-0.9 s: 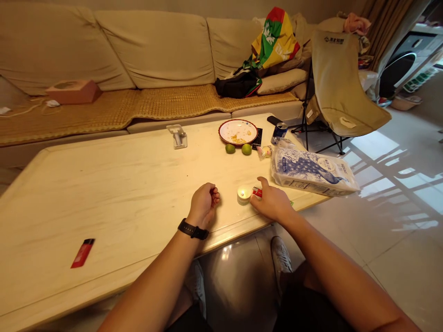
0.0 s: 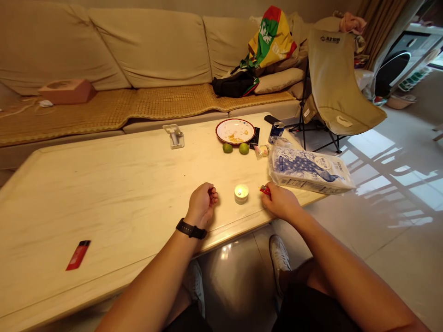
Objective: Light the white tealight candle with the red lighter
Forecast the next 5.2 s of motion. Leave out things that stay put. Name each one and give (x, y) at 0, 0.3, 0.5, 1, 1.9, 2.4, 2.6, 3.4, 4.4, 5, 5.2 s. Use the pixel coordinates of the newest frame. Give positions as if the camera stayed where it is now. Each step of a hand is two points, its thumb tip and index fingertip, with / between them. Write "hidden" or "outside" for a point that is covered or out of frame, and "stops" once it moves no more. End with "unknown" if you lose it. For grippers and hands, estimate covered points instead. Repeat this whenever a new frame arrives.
red lighter: (266, 191) (266, 190) (265, 190) (264, 190) (262, 191) (255, 195) (247, 196) (259, 190) (264, 193) (262, 193) (260, 192)
right hand: (265, 195)/(267, 192) (265, 194)/(267, 193) (265, 194)/(267, 193) (264, 194)/(265, 191) (257, 195)/(263, 191) (248, 196)/(256, 189) (242, 197)/(249, 186) (255, 194)/(261, 178) (260, 196)/(266, 182) (256, 196)/(263, 182) (256, 196)/(262, 182)

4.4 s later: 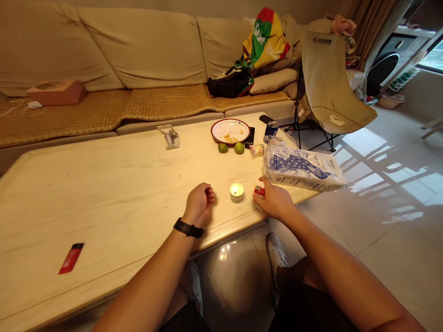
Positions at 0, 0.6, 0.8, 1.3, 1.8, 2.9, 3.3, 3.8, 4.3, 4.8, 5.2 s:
red lighter: (260, 191) (257, 191) (256, 191) (255, 191) (246, 195) (255, 188) (259, 189) (258, 189) (258, 189) (253, 191) (243, 193)
right hand: (256, 194)/(261, 181) (252, 194)/(258, 181) (251, 194)/(257, 181) (250, 194)/(256, 180) (241, 196)/(247, 183) (252, 192)/(256, 176) (256, 192)/(261, 177) (255, 193)/(260, 178) (254, 193)/(259, 178) (248, 194)/(256, 179) (239, 195)/(245, 180)

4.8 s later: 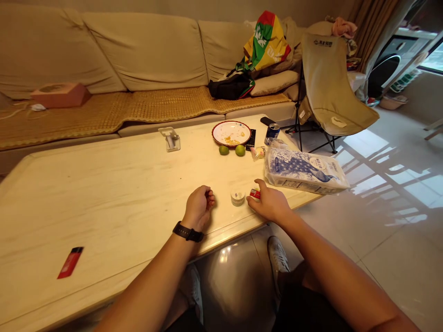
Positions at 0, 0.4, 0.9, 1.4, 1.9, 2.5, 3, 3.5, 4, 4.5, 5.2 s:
red lighter: (255, 194) (244, 196) (243, 197) (257, 191) (259, 190) (258, 191) (256, 192) (246, 197) (243, 198) (246, 196) (262, 191)
right hand: (249, 197)/(257, 181) (240, 198)/(246, 183) (240, 200)/(247, 182) (254, 194)/(259, 178) (257, 195)/(262, 177) (256, 195)/(261, 179) (251, 195)/(258, 179) (240, 198)/(248, 183) (240, 198)/(246, 183) (240, 199)/(250, 181) (257, 194)/(263, 179)

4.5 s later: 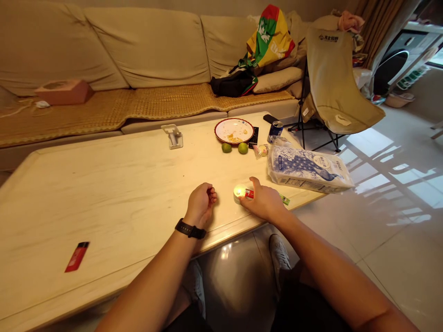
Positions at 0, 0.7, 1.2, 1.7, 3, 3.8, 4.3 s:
red lighter: (249, 194) (264, 189) (263, 189) (261, 190) (249, 196) stops
right hand: (243, 197)/(253, 179) (260, 192)/(266, 177) (259, 192)/(265, 177) (255, 194)/(262, 178) (245, 196)/(249, 181) (245, 196)/(251, 180) (241, 197)/(249, 183)

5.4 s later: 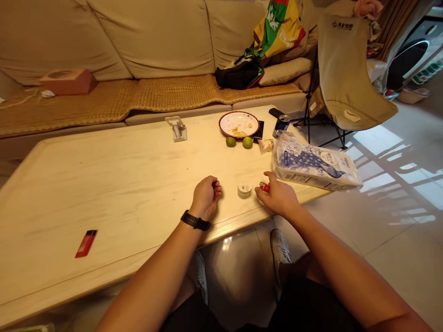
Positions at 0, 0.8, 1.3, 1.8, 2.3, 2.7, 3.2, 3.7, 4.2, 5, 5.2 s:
red lighter: (264, 187) (252, 188) (250, 192) (254, 188) (271, 185) (263, 195) (257, 196) (255, 198) (264, 196) (256, 189) (253, 189)
left hand: (218, 179)/(216, 181) (217, 179)/(215, 181) (218, 179)/(216, 181) (217, 179)/(215, 181) (217, 180)/(215, 181) (225, 183)/(224, 184) (235, 187)/(237, 186) (235, 188)/(236, 188) (229, 185)/(230, 186) stops
right hand: (258, 188)/(266, 174) (249, 191)/(254, 176) (247, 192)/(253, 177) (248, 192)/(257, 174) (266, 187)/(272, 174) (261, 199)/(263, 191) (253, 201)/(249, 196) (252, 203)/(250, 191) (257, 200)/(263, 199) (251, 190)/(258, 180) (250, 190)/(255, 179)

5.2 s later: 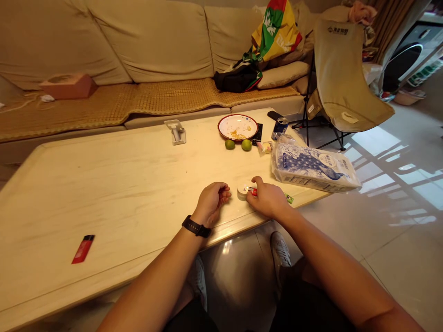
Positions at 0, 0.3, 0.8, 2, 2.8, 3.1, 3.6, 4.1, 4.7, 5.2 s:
red lighter: (253, 192) (252, 191) (266, 184) (264, 199) (258, 189) (251, 190) (252, 190) (260, 187) (255, 192) (251, 192)
right hand: (249, 193)/(254, 182) (248, 194)/(253, 182) (263, 188)/(267, 181) (263, 203)/(265, 198) (251, 191)/(259, 186) (246, 192)/(253, 183) (247, 192)/(254, 179) (256, 190)/(261, 180) (250, 193)/(256, 181) (248, 193)/(252, 177)

